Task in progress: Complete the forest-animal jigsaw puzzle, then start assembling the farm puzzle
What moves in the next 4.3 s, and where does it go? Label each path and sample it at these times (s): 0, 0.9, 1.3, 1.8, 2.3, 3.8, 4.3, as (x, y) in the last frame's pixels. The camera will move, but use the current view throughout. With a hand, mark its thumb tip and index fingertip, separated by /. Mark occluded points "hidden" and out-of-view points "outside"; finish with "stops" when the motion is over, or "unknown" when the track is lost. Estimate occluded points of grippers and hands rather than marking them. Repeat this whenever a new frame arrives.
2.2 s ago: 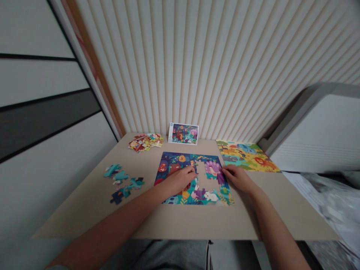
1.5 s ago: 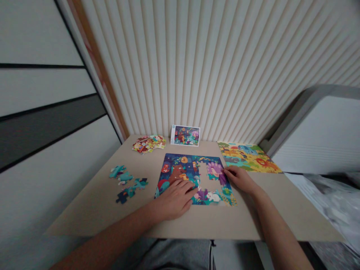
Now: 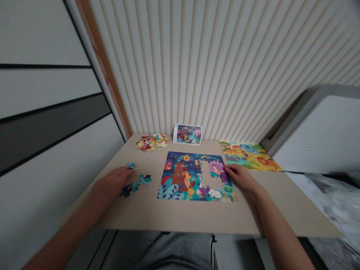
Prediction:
teal puzzle piece with dark patch: (130, 166) (130, 166) (130, 166) (130, 166) (130, 166) (124, 169) (182, 185)
left hand: (124, 179)/(132, 173) (194, 204)/(199, 199) (194, 206)/(197, 204) (194, 206)/(197, 203) (166, 198)/(173, 191) (130, 167)/(127, 165) (179, 183)/(178, 181)
right hand: (226, 169)/(224, 172) (210, 180)/(208, 174) (210, 178)/(206, 174) (208, 181)/(206, 176) (223, 185)/(219, 181) (235, 185)/(232, 185) (209, 190)/(205, 185)

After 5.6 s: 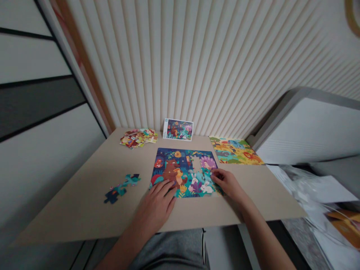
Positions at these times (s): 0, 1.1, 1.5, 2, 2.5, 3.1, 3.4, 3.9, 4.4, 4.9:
teal puzzle piece with navy tab: (132, 179) (132, 179) (131, 181) (152, 176) (181, 171) (187, 167) (203, 161) (199, 168) stops
left hand: (174, 198)/(179, 189) (131, 187)/(130, 177) (133, 185)/(130, 175) (147, 172)/(154, 168) (181, 168)/(185, 159) (180, 170)/(182, 162) (178, 171)/(184, 168) (179, 175)/(183, 175) (181, 177)/(184, 178) (181, 177)/(184, 179)
right hand: (212, 177)/(210, 173) (214, 185)/(209, 180) (214, 185)/(209, 180) (213, 178)/(207, 175) (186, 169)/(182, 167) (194, 168)/(191, 162) (204, 160)/(204, 156) (201, 167)/(202, 165) (200, 168)/(199, 164) (202, 168)/(196, 164)

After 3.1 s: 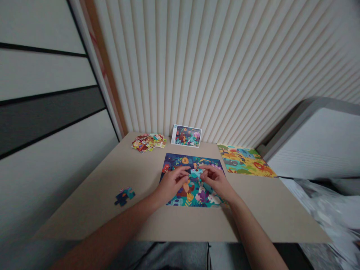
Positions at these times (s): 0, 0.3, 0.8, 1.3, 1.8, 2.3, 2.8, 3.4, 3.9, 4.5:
teal puzzle piece with navy tab: (195, 175) (211, 169) (206, 176) (205, 177) (205, 176) (206, 175) (204, 173) (208, 173) (204, 175) (204, 177)
left hand: (188, 177)/(190, 169) (186, 178)/(191, 175) (186, 182)/(191, 182) (188, 184)/(191, 185) (188, 184)/(191, 186) (194, 202)/(202, 193) (209, 203)/(211, 193) (209, 204)/(213, 195) (198, 184)/(200, 183) (200, 189)/(206, 182)
right hand: (202, 176)/(199, 169) (212, 168)/(212, 164) (209, 176)/(209, 173) (208, 176)/(207, 172) (209, 176)/(204, 172) (208, 173)/(204, 170) (209, 172)/(204, 170) (211, 169)/(211, 166) (208, 174)/(206, 171) (207, 177)/(205, 172)

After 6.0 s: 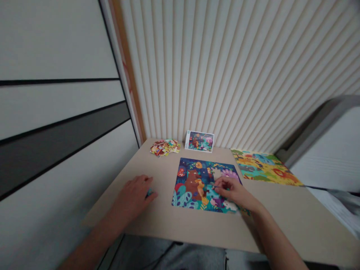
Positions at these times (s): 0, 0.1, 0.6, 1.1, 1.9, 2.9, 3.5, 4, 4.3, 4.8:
teal puzzle piece with navy tab: (212, 191) (203, 201) (198, 210) stops
dark blue puzzle piece: (148, 193) (144, 195) (147, 197) (169, 180) (226, 174) (221, 173) (230, 176) (219, 172) (214, 170) (216, 174)
left hand: (154, 191)/(155, 181) (148, 197)/(148, 187) (149, 201)/(152, 194) (173, 184)/(174, 174) (206, 173)/(210, 172) (209, 178)/(215, 175) (208, 176)/(213, 165) (215, 176)/(217, 169) (211, 170)/(213, 164) (208, 172)/(212, 171)
right hand: (215, 190)/(216, 189) (209, 201)/(209, 199) (203, 202)/(197, 199) (203, 194)/(198, 191) (225, 169)/(225, 169) (221, 172)/(220, 170) (229, 166)/(228, 167) (224, 169)/(222, 166) (221, 171)/(218, 166) (221, 171)/(221, 173)

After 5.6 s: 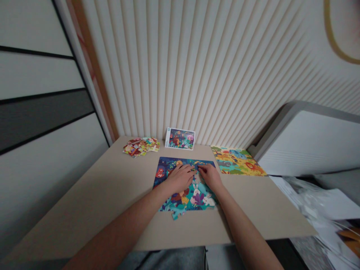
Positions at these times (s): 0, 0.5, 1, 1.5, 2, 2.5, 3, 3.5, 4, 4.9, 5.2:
forest-animal jigsaw puzzle: (186, 183) (186, 183) (186, 183) (186, 183) (186, 183) (186, 183) (186, 183) (186, 183) (186, 183) (184, 187) (185, 195)
teal puzzle piece with navy tab: (177, 213) (177, 213) (177, 213) (198, 176) (199, 176) (199, 177) (199, 177) (200, 178) (201, 177) hidden hidden
left hand: (193, 177)/(198, 173) (192, 178)/(197, 174) (190, 177)/(196, 175) (189, 171)/(194, 171) (189, 179)/(197, 182) (187, 180)/(199, 181) (190, 178)/(198, 178) (189, 184)/(198, 184) (193, 184)/(199, 183) (166, 180)/(170, 166) (165, 188)/(172, 172)
right hand: (200, 169)/(198, 167) (192, 187)/(190, 186) (183, 214)/(182, 207) (204, 176)/(204, 178) (203, 177)/(204, 179) (204, 177)/(202, 174) (205, 171)/(201, 170) (199, 174)/(193, 175) (209, 171)/(205, 168) (194, 182)/(197, 169) (197, 190)/(199, 175)

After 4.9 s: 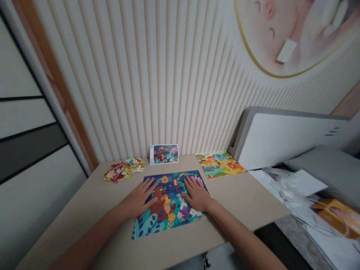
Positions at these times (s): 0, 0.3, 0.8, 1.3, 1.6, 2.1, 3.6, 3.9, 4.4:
forest-animal jigsaw puzzle: (170, 201) (172, 208) (176, 217) (172, 206) (169, 194) (170, 194) (191, 211) (202, 209) (208, 210)
left hand: (154, 199)/(158, 183) (154, 207)/(159, 189) (153, 220)/(163, 195) (150, 213)/(157, 190) (150, 195)/(152, 183) (142, 201)/(144, 186) (162, 215)/(166, 197) (177, 213)/(178, 196) (184, 216)/(185, 198)
right hand: (182, 194)/(184, 180) (185, 200)/(187, 186) unknown

